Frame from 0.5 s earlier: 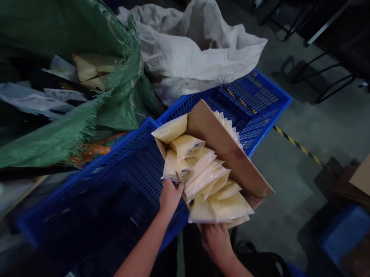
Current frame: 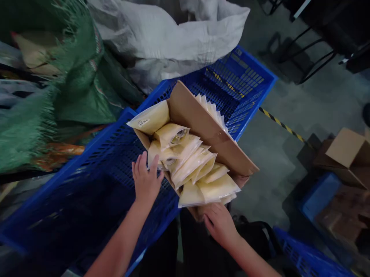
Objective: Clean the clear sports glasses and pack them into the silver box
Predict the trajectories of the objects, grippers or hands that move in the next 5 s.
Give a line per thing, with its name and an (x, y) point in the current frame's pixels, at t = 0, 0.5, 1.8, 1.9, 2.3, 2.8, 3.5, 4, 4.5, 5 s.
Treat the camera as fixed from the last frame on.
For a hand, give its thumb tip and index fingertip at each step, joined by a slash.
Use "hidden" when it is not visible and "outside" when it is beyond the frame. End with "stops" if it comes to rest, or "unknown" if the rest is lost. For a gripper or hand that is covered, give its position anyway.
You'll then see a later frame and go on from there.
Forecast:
yellow plastic pouch with a label roll: (172, 135) (172, 135) (172, 135) (172, 135) (172, 127) (159, 121) (163, 126) (159, 123) stops
yellow plastic pouch with a label roll: (162, 157) (168, 143) (161, 158) (159, 153) (157, 161) (168, 136) (173, 140) (173, 140) (183, 144) (183, 141)
left hand: (161, 169)/(157, 157) (160, 139)/(158, 146) (157, 174)/(159, 176) (162, 162)/(166, 158) (166, 136)/(171, 130) (146, 123)/(150, 115) (149, 126)/(155, 133) (161, 160)/(170, 157) (181, 165)/(185, 157) (175, 155)/(176, 153)
right hand: (206, 214)/(204, 217) (210, 218)/(207, 220) (171, 175)/(168, 159) (168, 173)/(163, 158) (166, 161)/(163, 158) (176, 124)/(174, 128) (166, 109)/(166, 110) (214, 155)/(208, 154) (205, 189)/(201, 178) (202, 173)/(198, 166)

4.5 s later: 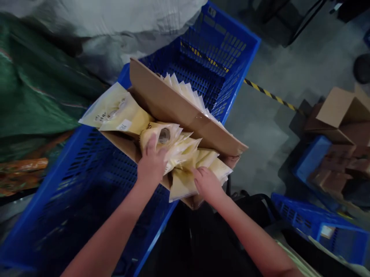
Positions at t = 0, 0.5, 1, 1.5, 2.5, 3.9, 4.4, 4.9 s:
stack of white printed labels: hidden hidden hidden hidden hidden (201, 158) (198, 167) (185, 166)
left hand: (164, 159)/(167, 150) (155, 150)/(155, 147) (158, 152)/(157, 149) (173, 163)/(169, 156) (178, 159)/(179, 163) (181, 163)/(179, 156) (196, 177)/(194, 160) (187, 173)/(178, 164)
right hand: (195, 178)/(189, 168) (189, 163)/(183, 156) (195, 162)/(188, 157) (176, 146)/(177, 146) (193, 159)/(191, 161) (207, 159)/(203, 155) (205, 166)/(198, 152) (197, 163)/(192, 153)

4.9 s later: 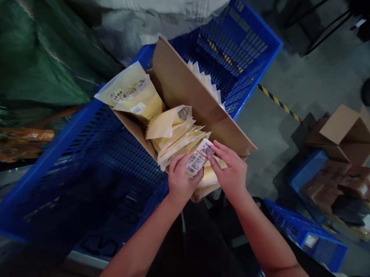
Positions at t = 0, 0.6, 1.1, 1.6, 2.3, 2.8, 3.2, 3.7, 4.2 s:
stack of white printed labels: (199, 157) (205, 160) (205, 161) (198, 177) (199, 182) (198, 189) (199, 192) (202, 195) (188, 186)
single white printed label: hidden hidden hidden hidden hidden hidden hidden (211, 193) (234, 177)
left hand: (199, 164)/(193, 153) (203, 165)/(199, 156) (202, 168)/(201, 155) (203, 196)/(201, 165) (205, 198)/(203, 168) (206, 202)/(201, 178) (205, 201)/(197, 179) (207, 206)/(202, 182) (196, 189)/(191, 173)
right hand: (212, 156)/(209, 145) (215, 158)/(215, 155) (215, 163)/(210, 161) (200, 181)/(201, 164) (203, 178)/(201, 167) (201, 190)/(201, 175) (201, 194)/(210, 180) (209, 196)/(216, 184) (251, 174)/(252, 165)

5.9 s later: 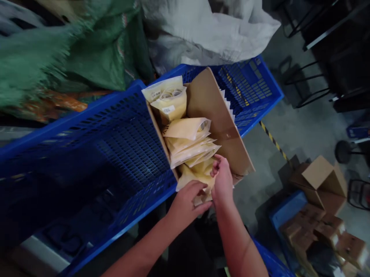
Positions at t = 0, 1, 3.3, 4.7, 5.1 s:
single white printed label: (168, 208) outside outside outside outside
left hand: (209, 200)/(208, 188) outside outside outside outside
right hand: (224, 158)/(216, 156) outside outside outside outside

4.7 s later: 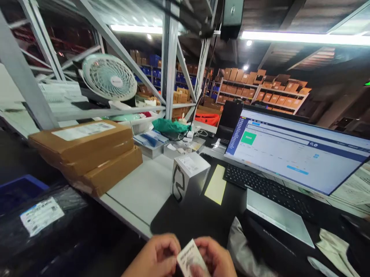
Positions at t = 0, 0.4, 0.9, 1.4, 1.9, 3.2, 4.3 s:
single white printed label: (193, 262) (207, 252) (205, 254) (205, 257) (206, 260) (203, 249) hidden
left hand: (183, 252)/(177, 255) (195, 241)/(191, 246) (205, 248)/(203, 248) (211, 257)/(207, 255) (209, 261)/(206, 263) (202, 244)/(201, 250) (167, 202)/(167, 208)
right hand: (189, 262)/(189, 244) (205, 250)/(204, 234) (214, 245)/(205, 241) (208, 256)/(203, 249) (209, 258)/(203, 256) (213, 247)/(207, 244) unknown

